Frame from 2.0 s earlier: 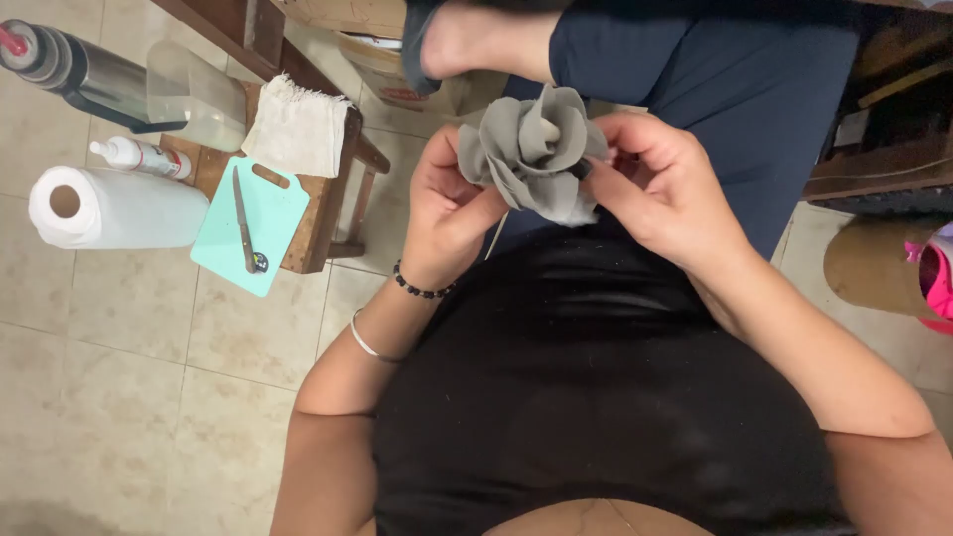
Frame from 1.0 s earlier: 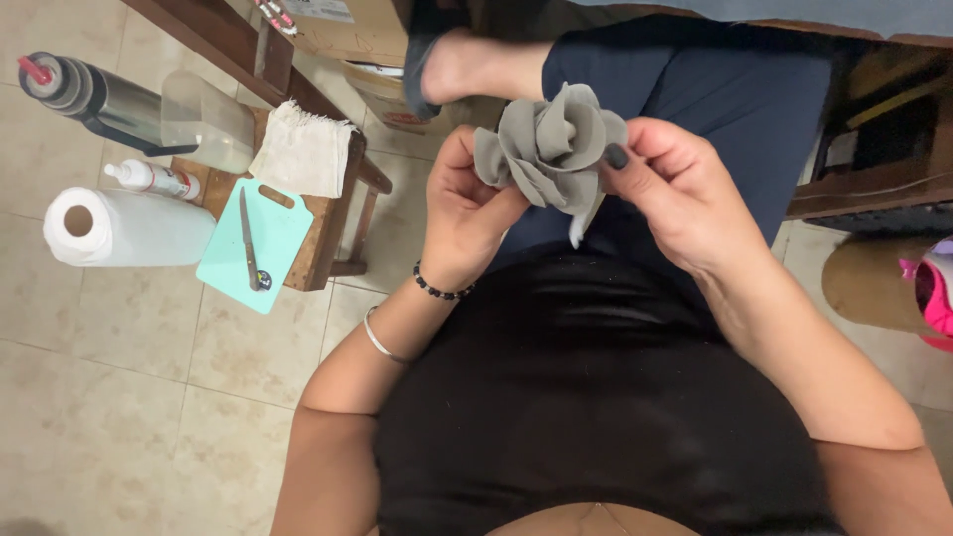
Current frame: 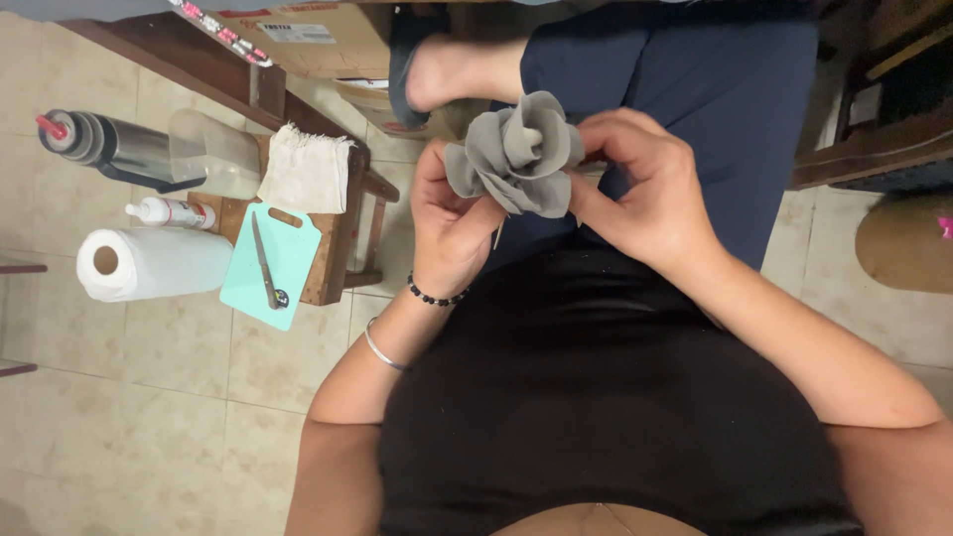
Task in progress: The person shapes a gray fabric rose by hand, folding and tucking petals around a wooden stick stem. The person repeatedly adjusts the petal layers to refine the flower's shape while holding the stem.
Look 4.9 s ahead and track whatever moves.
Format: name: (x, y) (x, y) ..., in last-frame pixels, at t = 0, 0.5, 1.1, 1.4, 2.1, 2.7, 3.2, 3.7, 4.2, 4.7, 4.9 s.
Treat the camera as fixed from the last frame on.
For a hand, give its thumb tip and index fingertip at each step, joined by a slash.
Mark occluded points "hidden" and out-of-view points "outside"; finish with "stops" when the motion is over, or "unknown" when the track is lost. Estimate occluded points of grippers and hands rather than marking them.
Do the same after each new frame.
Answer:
gray fabric rose on a wooden stick: (517, 156) (520, 162) (515, 146) (510, 142) (506, 153) (492, 181) (517, 190) (495, 174) (500, 161) (526, 176) (527, 178)
left hand: (508, 191)/(466, 187) (504, 190)/(468, 191) (496, 173)/(468, 162) (499, 180)/(471, 165) (484, 196)/(462, 181) (491, 212)/(457, 195) (500, 220)/(467, 204) (489, 198)/(445, 205) (493, 190)/(447, 198) (509, 213)/(484, 197) (510, 214)/(486, 199)
right hand: (559, 173)/(560, 159) (552, 201)/(549, 144) (555, 211)/(552, 145) (539, 187)/(572, 123) (547, 211)/(543, 192) (539, 188)/(536, 177) (536, 176)/(536, 151) (548, 196)/(539, 149) (527, 200)/(532, 173) (528, 192)/(537, 166) (533, 199)/(532, 176)

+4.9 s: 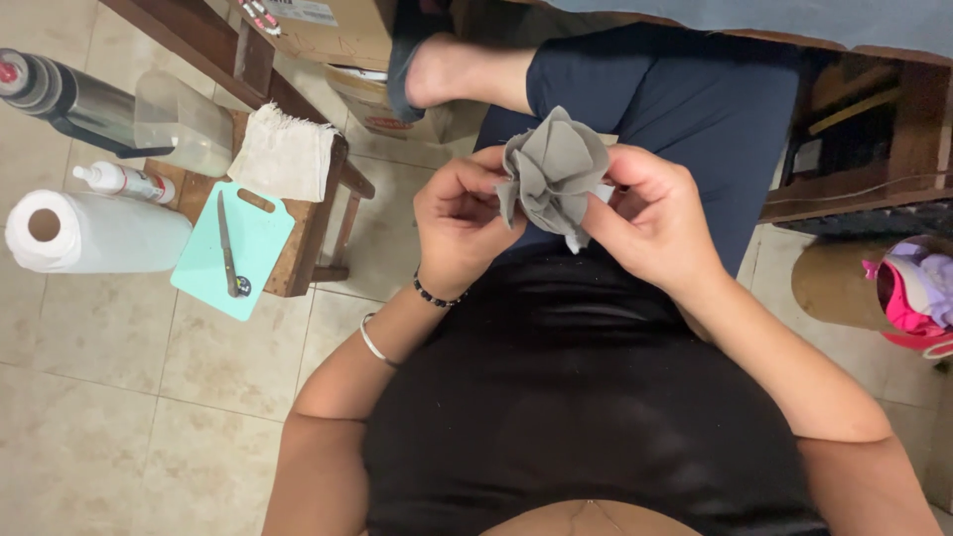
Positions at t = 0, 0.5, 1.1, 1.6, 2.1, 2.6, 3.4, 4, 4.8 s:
gray fabric rose on a wooden stick: (554, 173) (536, 162) (544, 161) (543, 176) (541, 153) (549, 171) (541, 202) (540, 318) (548, 317)
left hand: (531, 208)/(507, 191) (516, 193)/(490, 180) (523, 196)/(501, 181) (518, 209)/(493, 193) (520, 191)/(496, 178) (526, 201)/(510, 195) (511, 231)/(496, 207) (510, 305)/(550, 268) (514, 300)/(551, 283)
right hand: (561, 193)/(562, 171) (566, 201)/(558, 168) (565, 202)/(563, 167) (560, 232)/(562, 174) (551, 198)/(561, 158) (567, 188)/(562, 164) (540, 243)/(547, 249) (554, 277)/(523, 268) (614, 289)/(541, 289)

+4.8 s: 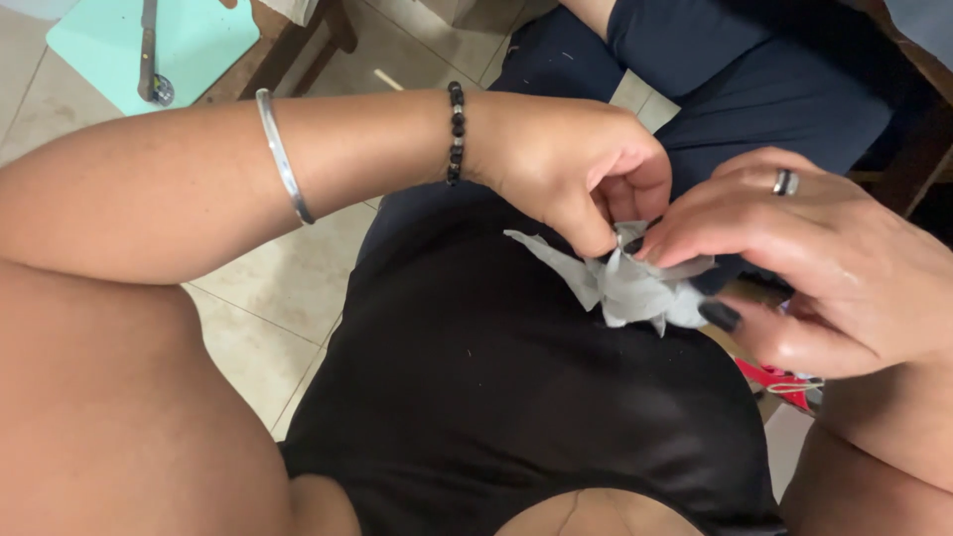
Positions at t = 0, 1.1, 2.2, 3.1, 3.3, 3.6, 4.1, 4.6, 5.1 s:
gray fabric rose on a wooden stick: (637, 280) (678, 181) (675, 309) (686, 326) (670, 336) (683, 332) (691, 303) (752, 175) (781, 121)
left hand: (599, 246)/(642, 242) (654, 176)/(675, 147) (614, 256)/(646, 235) (634, 278)/(673, 268) (618, 281)/(672, 277) (628, 284)/(668, 272) (634, 267)/(681, 252) (677, 192)/(687, 153) (670, 172)/(678, 135)
right hand: (739, 279)/(663, 250) (679, 175)/(715, 175) (764, 274)/(715, 249) (762, 247)/(699, 249) (718, 271)/(702, 243) (712, 309)/(701, 251) (824, 291)/(787, 263) (687, 286)/(721, 257) (696, 203)/(732, 221)

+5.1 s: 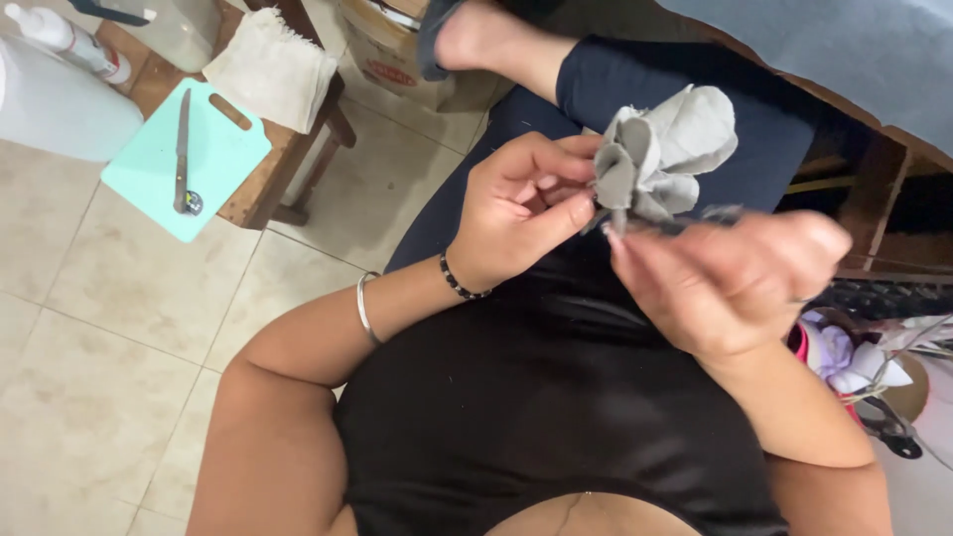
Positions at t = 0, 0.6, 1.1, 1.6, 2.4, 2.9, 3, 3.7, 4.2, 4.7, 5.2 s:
gray fabric rose on a wooden stick: (660, 155) (653, 150) (655, 154) (660, 115) (674, 132) (667, 110) (660, 96) (617, 67) (604, 30) (620, 125) (598, 149)
left hand: (593, 207)/(588, 177) (592, 198)/(582, 176) (597, 190)/(586, 177) (593, 156)/(580, 140) (607, 160)/(592, 148) (606, 145)/(597, 133) (598, 139)/(601, 111) (570, 114)/(578, 66) (563, 81)/(565, 17) (568, 154)/(531, 123) (554, 172)/(528, 141)
right hand: (612, 227)/(637, 237) (587, 256)/(660, 224) (624, 228)/(632, 233) (636, 191)/(648, 188) (635, 212)/(648, 212) (643, 179)/(671, 176) (627, 216)/(694, 199) (647, 166)/(672, 169) (679, 145)/(671, 124) (662, 106)/(667, 95) (634, 147)/(632, 132)

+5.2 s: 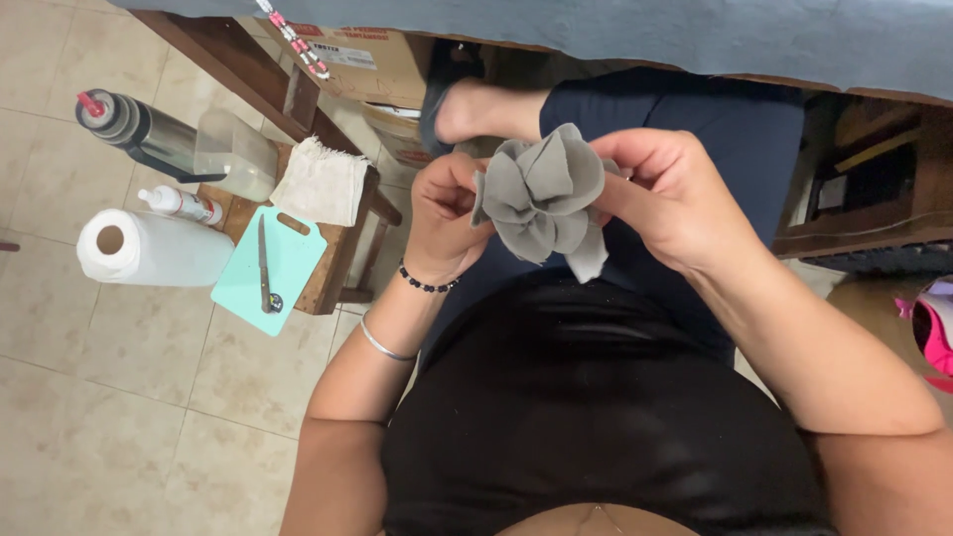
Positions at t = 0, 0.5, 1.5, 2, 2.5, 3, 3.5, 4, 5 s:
gray fabric rose on a wooden stick: (538, 191) (536, 192) (528, 166) (535, 193) (521, 205) (521, 204) (489, 187) (489, 133) (544, 78)
left hand: (510, 218)/(485, 198) (508, 206)/(481, 206) (508, 199)/(486, 187) (510, 212)/(487, 199) (495, 221)/(480, 203) (494, 228)/(482, 208) (469, 186)/(468, 167) (469, 154)/(475, 139) (534, 130)/(522, 120)
right hand: (559, 184)/(555, 171) (557, 186)/(562, 181) (535, 188)/(551, 174) (551, 187)/(554, 165) (571, 214)/(564, 189) (545, 182)/(548, 174) (538, 197)/(533, 173) (562, 179)/(567, 151) (566, 126)/(569, 138)

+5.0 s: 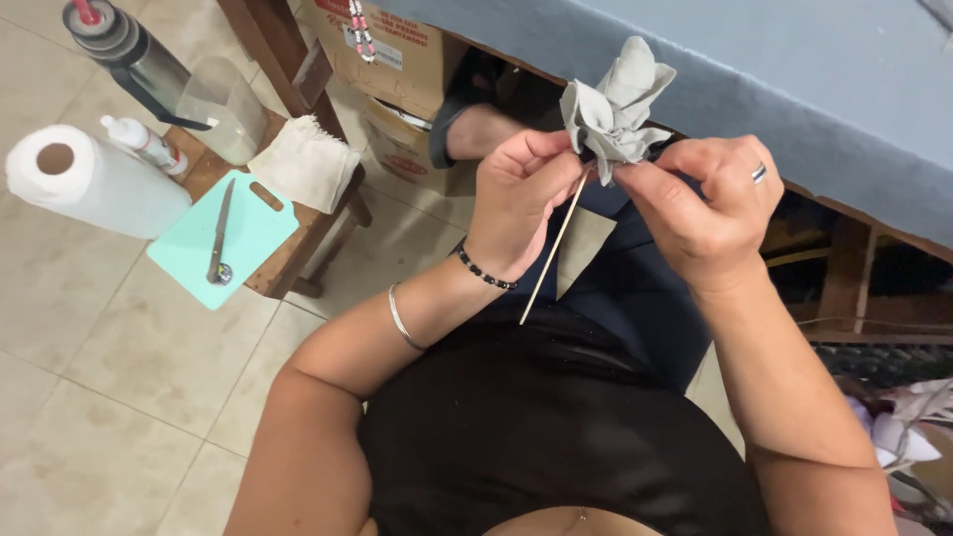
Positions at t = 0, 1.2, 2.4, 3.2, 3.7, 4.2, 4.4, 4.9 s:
gray fabric rose on a wooden stick: (614, 113) (627, 106) (587, 203) (565, 179) (565, 191) (572, 155) (596, 141) (620, 137)
left hand: (585, 157)/(576, 146) (592, 156)/(582, 133) (555, 225)/(528, 206) (532, 197)/(554, 199) (507, 177)/(551, 171) (546, 188)/(551, 141) (561, 177)/(562, 172) (578, 176)/(577, 162)
right hand: (630, 158)/(626, 170) (618, 124)/(672, 106) (620, 245)/(620, 222) (598, 213)/(601, 226) (622, 226)/(627, 242) (592, 231)/(621, 217) (615, 193)/(617, 194) (640, 193)/(640, 189)

